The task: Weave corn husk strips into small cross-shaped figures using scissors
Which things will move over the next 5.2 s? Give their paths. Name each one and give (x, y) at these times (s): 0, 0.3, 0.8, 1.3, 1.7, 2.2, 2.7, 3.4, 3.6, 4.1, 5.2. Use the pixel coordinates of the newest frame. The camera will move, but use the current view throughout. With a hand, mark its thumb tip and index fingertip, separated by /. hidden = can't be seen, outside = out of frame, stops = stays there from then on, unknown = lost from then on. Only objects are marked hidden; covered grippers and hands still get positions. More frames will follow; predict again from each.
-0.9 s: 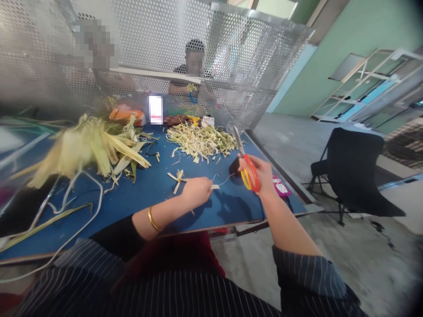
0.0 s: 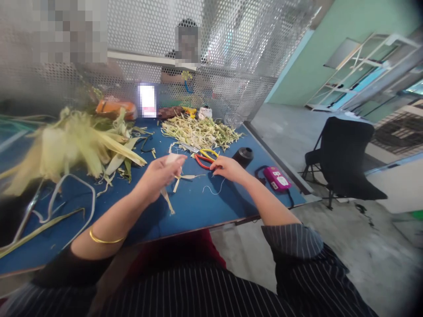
red and yellow scissors: (204, 158) (193, 159) stops
pale corn husk strip: (170, 164) (154, 166) (159, 171) (161, 172) (160, 171) (159, 172) (159, 172) (165, 178) (178, 160) (172, 147) (166, 148)
thin white thread: hidden hidden hidden hidden (215, 129) (242, 125) (235, 150) hidden hidden hidden hidden
left hand: (185, 160)/(186, 158) (142, 141)/(164, 154) (166, 157)/(171, 159) (168, 157)/(174, 160) (167, 157)/(173, 160) (167, 158)/(172, 159) (167, 159)/(172, 160) (177, 162)/(179, 169) (178, 166)/(183, 171) (147, 145)/(154, 150) (168, 158)/(168, 160)
right hand: (213, 172)/(211, 170) (212, 169)/(214, 171) (208, 124)/(206, 121) (208, 135)/(205, 135) (218, 126)/(217, 129) (268, 110)/(268, 111) (254, 136)/(254, 135) (168, 155)/(168, 161) (187, 145)/(185, 148) (186, 147)/(187, 149) (171, 166)/(167, 165)

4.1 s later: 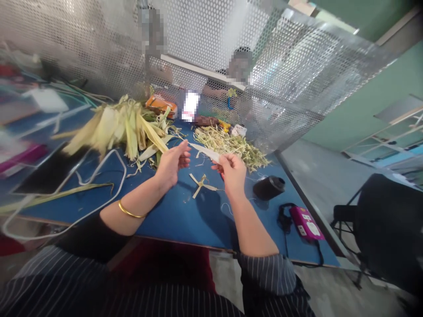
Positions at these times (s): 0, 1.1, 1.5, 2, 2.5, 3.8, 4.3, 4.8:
pale corn husk strip: (208, 153) (205, 152) (206, 154) (209, 156) (200, 166) (202, 156) (204, 155) (212, 151)
left hand: (189, 144)/(191, 151) (204, 162)/(202, 164) (205, 161)/(203, 163) (207, 164)/(203, 163) (207, 165)/(203, 166) (206, 167)/(202, 164) (205, 166)/(203, 163) (208, 171)/(207, 165)
right hand: (222, 157)/(221, 159) (204, 171)/(201, 168) (206, 167)/(207, 168) (208, 166)/(209, 169) (208, 167)/(210, 168) (207, 167)/(206, 169) (206, 167)/(206, 169) (212, 165)/(211, 165)

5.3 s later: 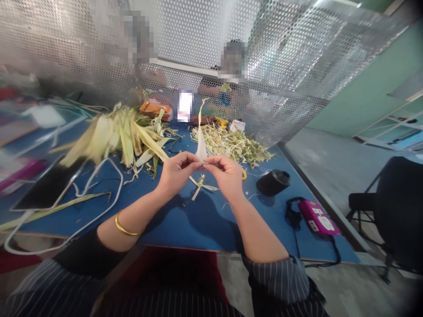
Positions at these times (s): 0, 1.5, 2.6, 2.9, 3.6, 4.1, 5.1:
pale corn husk strip: (202, 148) (201, 153) (201, 155) (209, 163) (194, 156) (197, 155) (209, 165)
left hand: (202, 164)/(200, 165) (201, 163)/(191, 157) (201, 165)/(195, 164) (204, 166)/(198, 166) (199, 165)/(195, 164) (199, 164)/(196, 164) (204, 166)/(201, 165)
right hand: (205, 165)/(206, 163) (204, 166)/(205, 160) (205, 167)/(209, 162) (206, 166)/(210, 161) (207, 168)/(199, 170) (204, 167)/(200, 168) (206, 165)/(208, 165)

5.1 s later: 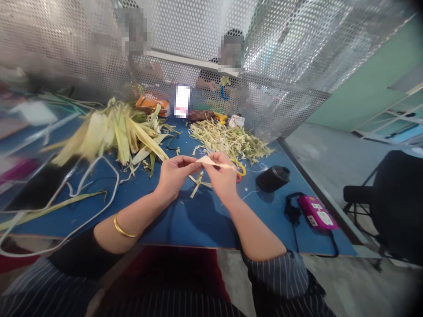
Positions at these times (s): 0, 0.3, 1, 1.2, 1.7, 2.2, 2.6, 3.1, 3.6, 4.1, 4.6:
pale corn husk strip: (208, 161) (196, 151) (202, 151) (203, 153) (198, 149) (200, 153) (197, 152) (196, 151) (198, 155) stops

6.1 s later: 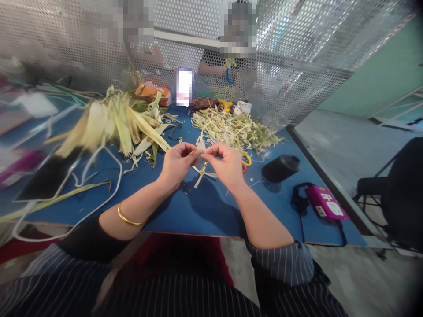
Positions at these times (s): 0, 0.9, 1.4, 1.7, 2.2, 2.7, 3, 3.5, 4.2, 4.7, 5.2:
red and yellow scissors: (245, 160) (245, 160) (245, 160) (245, 160) (245, 160) (245, 160) (245, 160) (245, 160) (245, 160) (228, 154) (239, 144)
pale corn husk strip: (201, 145) (203, 145) (201, 143) (201, 145) (204, 147) (200, 145) (200, 145) (206, 149) (202, 149) (198, 139) (194, 133)
left hand: (203, 150)/(197, 153) (204, 150)/(200, 154) (203, 148)/(198, 152) (201, 149)/(199, 150) (204, 150)/(202, 151) (201, 148)/(199, 153) (201, 149)/(198, 153) (206, 153)/(204, 153) (202, 151)/(201, 152) (197, 139)/(194, 141) (195, 131)/(193, 134)
right hand: (204, 155)/(207, 156) (207, 152)/(209, 153) (205, 152)/(206, 150) (203, 153)/(204, 154) (206, 153)/(208, 142) (206, 153)/(204, 153) (207, 152)/(204, 156) (208, 151)/(211, 145) (203, 153)/(203, 153) (234, 161)/(235, 154) (234, 149)/(228, 140)

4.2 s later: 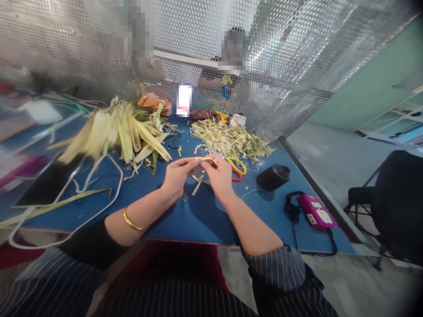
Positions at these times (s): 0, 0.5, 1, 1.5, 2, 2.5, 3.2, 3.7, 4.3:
red and yellow scissors: (233, 167) (224, 164) (234, 155) (221, 168) (217, 169) (217, 169) stops
pale corn husk strip: (200, 158) (197, 150) (193, 143) (185, 138) (193, 145) (193, 148) (202, 154) (208, 162) (197, 165)
cross-shaped husk figure: (200, 180) (200, 180) (200, 180) (200, 180) (200, 180) (200, 180) (200, 180) (200, 180) (207, 171)
left hand: (201, 161)/(199, 161) (196, 149)/(193, 150) (194, 142)/(192, 144) (184, 140)/(182, 141) (194, 145)/(191, 148) (194, 144)/(192, 147) (203, 153)/(201, 154) (210, 161)/(208, 162) (207, 171)/(205, 171)
right hand: (201, 162)/(201, 162) (230, 170)/(231, 163) (230, 159)/(225, 151) (214, 173)/(215, 157) (209, 174)/(210, 161) (210, 170)/(210, 163) (212, 161)/(213, 154) (211, 162)/(211, 162) (223, 155)/(223, 159)

